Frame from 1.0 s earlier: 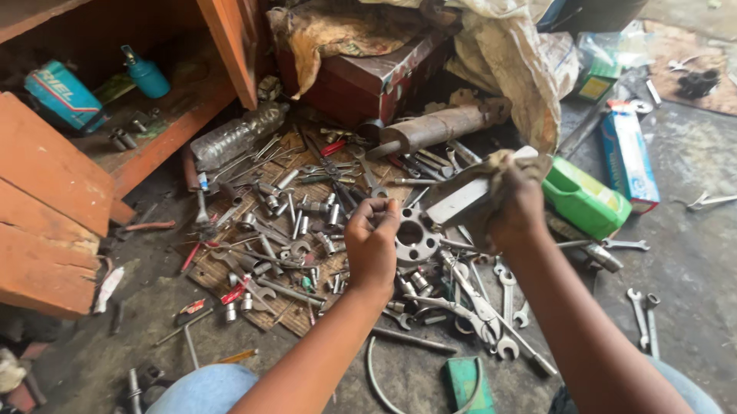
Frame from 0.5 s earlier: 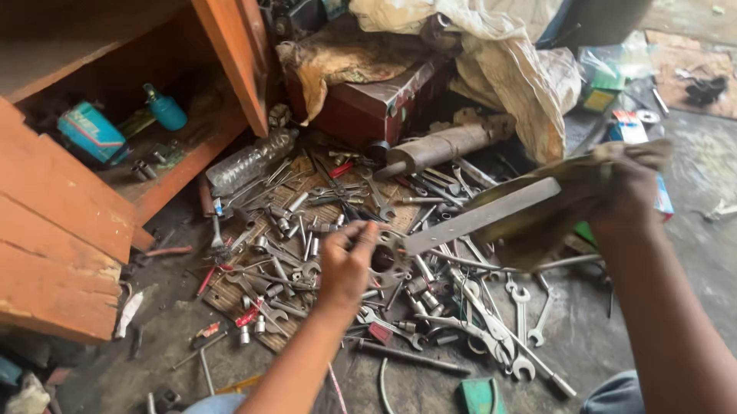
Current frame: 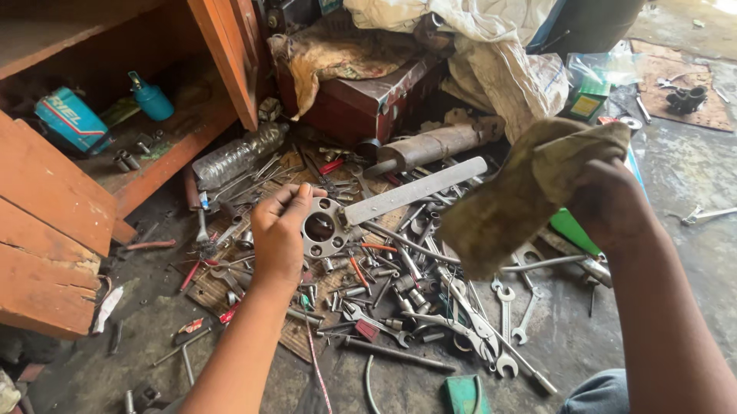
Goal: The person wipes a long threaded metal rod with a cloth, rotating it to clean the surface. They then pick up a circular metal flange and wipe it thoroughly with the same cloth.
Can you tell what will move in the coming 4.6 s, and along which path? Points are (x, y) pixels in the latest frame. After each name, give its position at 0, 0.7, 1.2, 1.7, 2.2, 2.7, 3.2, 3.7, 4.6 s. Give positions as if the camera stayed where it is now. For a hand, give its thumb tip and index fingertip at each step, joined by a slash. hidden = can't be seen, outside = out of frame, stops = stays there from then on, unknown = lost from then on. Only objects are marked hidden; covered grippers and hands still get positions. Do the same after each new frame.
metal flange tool with flat handle: (346, 219) (332, 222) (354, 242) (398, 267) (385, 260) (385, 244) (419, 219) (431, 174) (395, 185)
dirty olive-brown cloth: (527, 190) (484, 202) (457, 242) (434, 281) (416, 280) (435, 284) (433, 302) (425, 274) (408, 290)
left hand: (305, 189)/(322, 198) (291, 186)/(306, 197) (325, 195)/(334, 209) (392, 224)/(391, 219) (378, 209)/(375, 203) (368, 184)/(369, 182) (415, 209)/(415, 206) (433, 179)/(429, 168) (378, 206)/(384, 209)
right hand: (579, 174)/(560, 144) (502, 189)/(492, 176) (457, 248)/(445, 231) (432, 281)/(412, 266) (419, 272)/(410, 269) (437, 272)/(427, 264) (442, 274)/(425, 257) (441, 217)/(427, 210) (416, 226)/(401, 222)

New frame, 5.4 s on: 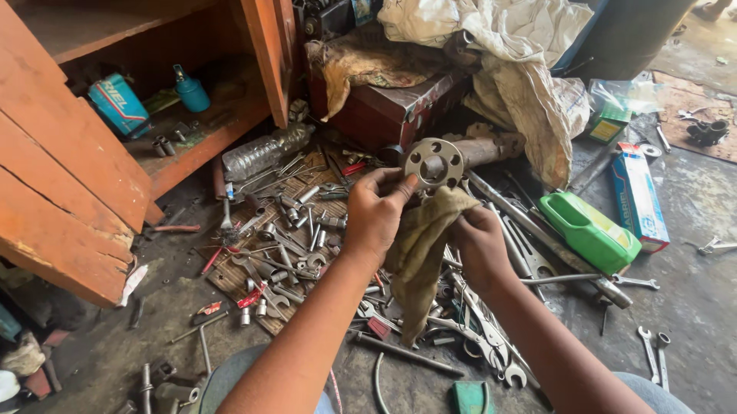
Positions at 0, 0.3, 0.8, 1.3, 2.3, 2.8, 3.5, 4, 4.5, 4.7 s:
metal flange tool with flat handle: (433, 167) (425, 162) (421, 147) (403, 193) (418, 180) (452, 194) (482, 181) (462, 185) (475, 227) (458, 178)
dirty olive-brown cloth: (421, 253) (424, 242) (470, 220) (515, 221) (441, 305) (482, 224) (498, 233) (472, 246) (501, 271) (480, 218)
left hand: (415, 178)/(416, 176) (405, 168)/(408, 168) (398, 150)/(405, 145) (373, 148)/(457, 157) (368, 171)/(436, 172) (443, 178)/(434, 169) (464, 180)/(477, 165) (444, 177)/(457, 166) (479, 205)/(483, 183) (443, 165)/(461, 163)
right hand: (449, 211)/(437, 212) (472, 206)/(459, 198) (542, 189)/(517, 178) (544, 194)/(530, 190) (437, 247)/(436, 258) (505, 196)/(482, 196) (524, 183)/(502, 192) (490, 206)/(475, 201) (501, 185)/(472, 200) (501, 193)/(476, 190)

